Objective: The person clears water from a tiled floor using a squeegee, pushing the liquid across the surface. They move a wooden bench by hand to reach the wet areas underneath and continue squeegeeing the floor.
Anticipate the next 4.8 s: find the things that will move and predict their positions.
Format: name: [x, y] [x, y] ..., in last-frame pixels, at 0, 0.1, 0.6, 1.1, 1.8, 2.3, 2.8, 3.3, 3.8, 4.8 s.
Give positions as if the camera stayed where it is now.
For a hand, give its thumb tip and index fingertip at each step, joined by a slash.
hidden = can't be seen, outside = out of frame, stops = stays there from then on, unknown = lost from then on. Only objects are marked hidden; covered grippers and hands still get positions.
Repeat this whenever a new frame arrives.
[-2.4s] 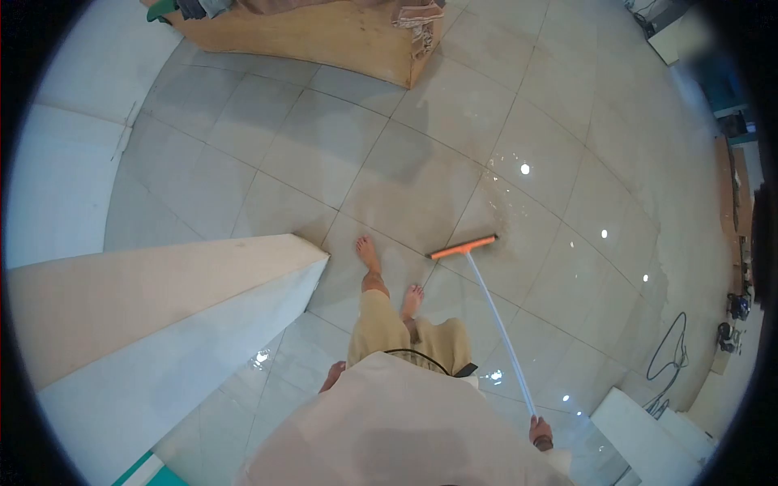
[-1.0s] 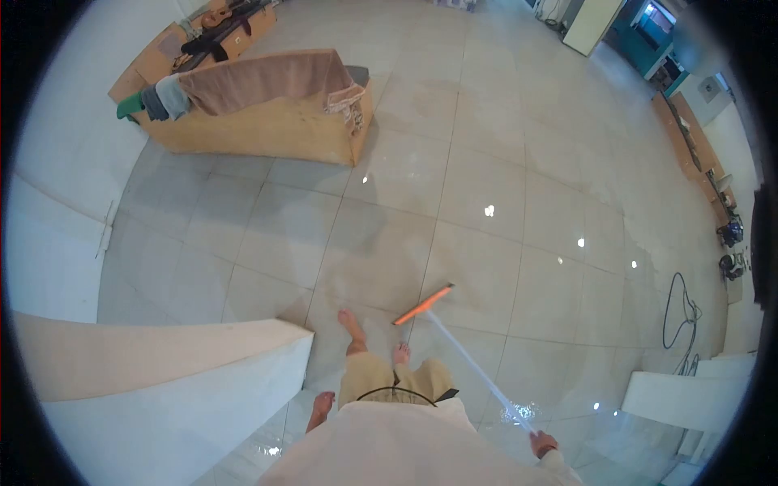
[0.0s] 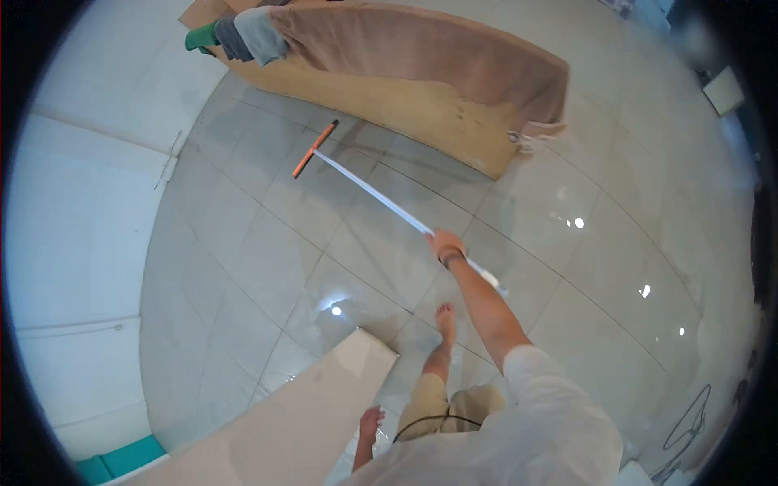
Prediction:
orange floor squeegee with white handle: [391, 205] [370, 174] [362, 151] [442, 197] [585, 325] [412, 254] [430, 227] [562, 398] [580, 432] [633, 268]
left hand: [376, 407]/[381, 405] [379, 419]/[382, 416] [394, 412]/[396, 409] [401, 418]/[400, 415] [433, 434]/[429, 427] [403, 413]/[404, 410] [405, 444]/[406, 441] [427, 454]/[424, 450] [434, 439]/[432, 434] [479, 418]/[477, 416]
right hand: [428, 233]/[437, 236] [389, 184]/[399, 186] [385, 158]/[392, 162] [490, 223]/[501, 228] [625, 389]/[629, 392] [482, 315]/[489, 317] [467, 249]/[477, 256] [576, 466]/[577, 471] outside [659, 304]/[661, 312]

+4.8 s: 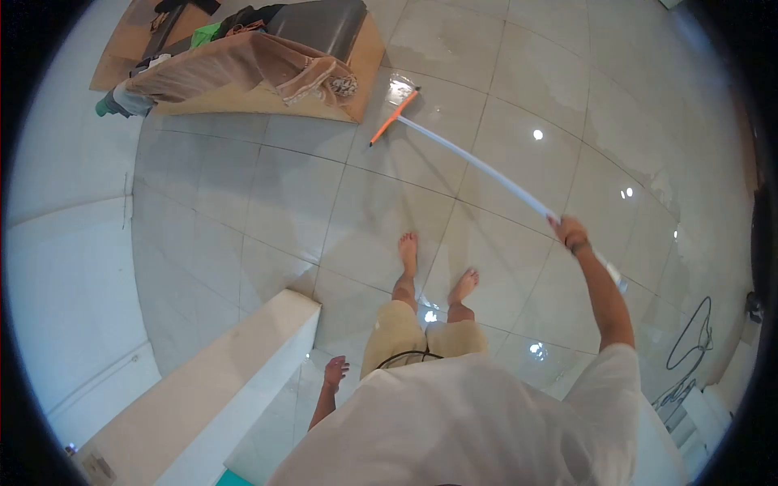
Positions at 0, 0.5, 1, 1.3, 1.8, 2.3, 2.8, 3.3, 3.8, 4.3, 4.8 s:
orange floor squeegee with white handle: [496, 175] [551, 313] [516, 119] [511, 51] [552, 154] [584, 209] outside outside [512, 33] outside [520, 56]
wooden bench with dark padded seat: [253, 70] [253, 70] [253, 70] [253, 70] [253, 70] [253, 70] [253, 70] [253, 70] [264, 89] stops
left hand: [342, 357]/[344, 355] [404, 353]/[403, 352] [393, 295]/[394, 297] [380, 295]/[381, 296] [397, 294]/[398, 295] [437, 307]/[436, 307] [426, 221]/[425, 223] [258, 39]/[233, 60] [251, 22]/[231, 32] [253, 15]/[243, 17] [252, 18]/[244, 18]
right hand: [548, 215]/[562, 225] [580, 400]/[582, 409] [577, 185]/[584, 196] [545, 64]/[561, 76] [614, 214]/[621, 226] [634, 297]/[635, 311] [476, 6]/[484, 18] [480, 18]/[489, 26] [585, 65]/[593, 74] outside/[484, 6] [570, 94]/[578, 106]

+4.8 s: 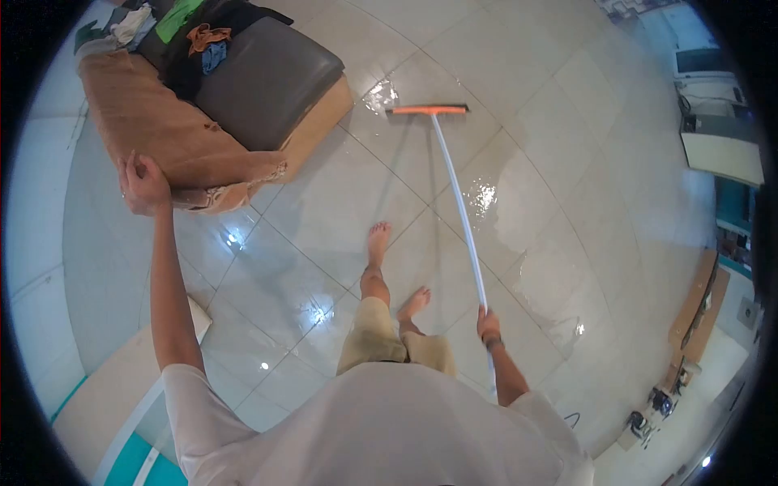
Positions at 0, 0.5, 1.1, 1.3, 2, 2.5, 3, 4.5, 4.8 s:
orange floor squeegee with white handle: [467, 226] [470, 303] [494, 194] [476, 289] [508, 284] [524, 258] [447, 406] [348, 341] [339, 334]
wooden bench with dark padded seat: [212, 104] [215, 103] [220, 106] [218, 106] [217, 102] [211, 98] [217, 96] [169, 96] [165, 92]
left hand: [142, 154]/[135, 148] [144, 154]/[135, 148] [147, 154]/[138, 150] [149, 152]/[139, 146] [158, 148]/[134, 142] [159, 150]/[138, 148] [163, 142]/[146, 132] [157, 181]/[152, 171] [153, 188]/[149, 185]
right hand: [482, 303]/[484, 310] [473, 403]/[469, 407] [498, 264]/[500, 271] [474, 372]/[475, 377] [492, 349]/[489, 353] [519, 317]/[516, 325] [428, 476]/[425, 481] [305, 406]/[309, 413] [291, 395]/[291, 404]

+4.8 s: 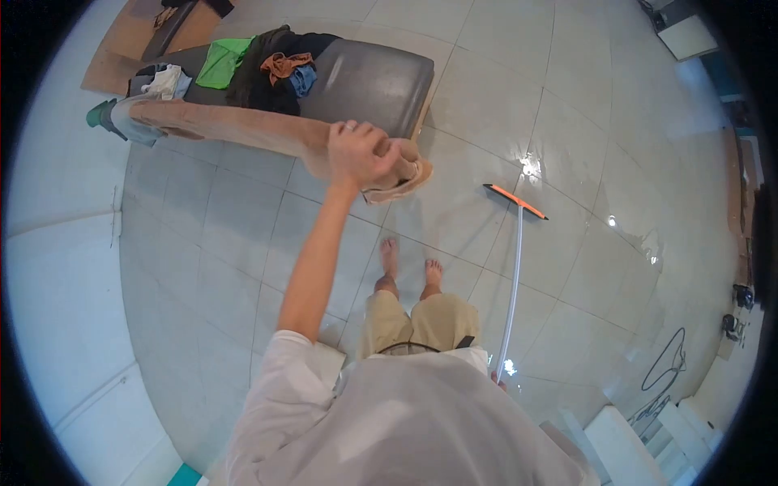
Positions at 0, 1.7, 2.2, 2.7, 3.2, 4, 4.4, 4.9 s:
orange floor squeegee with white handle: [515, 289] hidden [476, 177] [498, 309] [473, 278] [272, 176] [355, 206] [510, 355]
wooden bench with dark padded seat: [275, 107] hidden [253, 106] stops

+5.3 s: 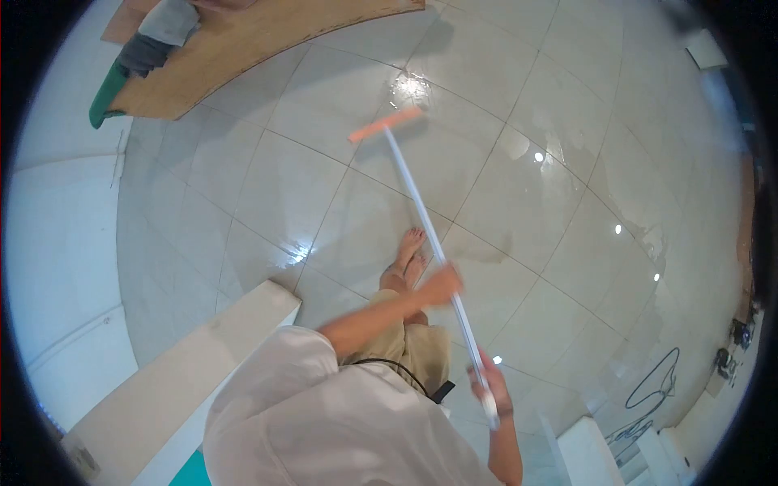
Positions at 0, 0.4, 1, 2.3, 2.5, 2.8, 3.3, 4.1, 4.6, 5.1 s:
orange floor squeegee with white handle: [438, 250] [440, 211] [533, 412] [568, 379] [564, 425] [564, 449] [621, 294] [585, 427] [599, 419] [648, 327]
left hand: [452, 288]/[451, 287] [433, 211]/[435, 205] [526, 438]/[529, 435] [558, 394]/[560, 392] [557, 442]/[559, 441] [556, 466]/[557, 465] [601, 278]/[603, 276] [571, 445]/[574, 442] [590, 435]/[592, 435] [629, 307]/[629, 305]
right hand: [481, 367]/[477, 346] [485, 275]/[474, 262] outside/[538, 477] [577, 446]/[572, 438] outside/[564, 479] outside [629, 352]/[626, 342] [583, 485]/[579, 481] [597, 482]/[591, 476] [652, 380]/[650, 380]

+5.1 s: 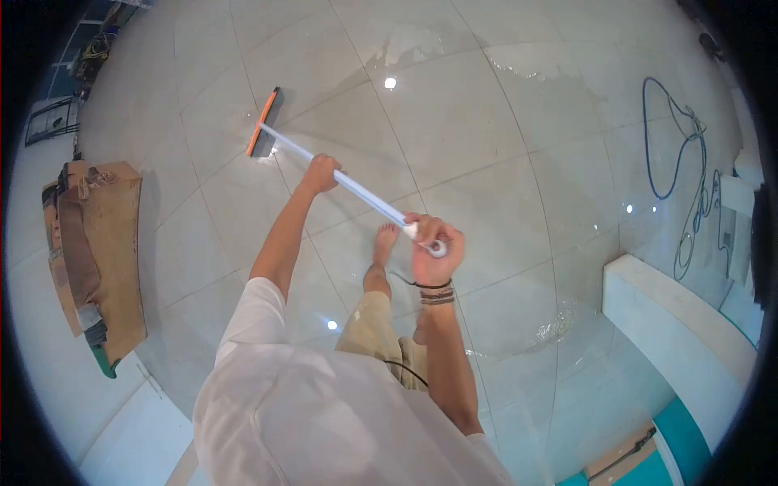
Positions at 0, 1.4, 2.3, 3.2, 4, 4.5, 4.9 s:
orange floor squeegee with white handle: [340, 177] [530, 228] [616, 392] [422, 373] [585, 419] [372, 393] [440, 407]
left hand: [344, 174]/[343, 172] [501, 213]/[504, 210] [614, 403]/[617, 399] [425, 347]/[422, 345] [594, 427]/[596, 424] [375, 366]/[371, 364] [454, 390]/[451, 386]
right hand: [457, 229]/[439, 240] [593, 314]/[589, 312] [645, 461]/[639, 464] [488, 423]/[484, 424] outside/[619, 484] [439, 430]/[436, 428] [504, 453]/[501, 451]

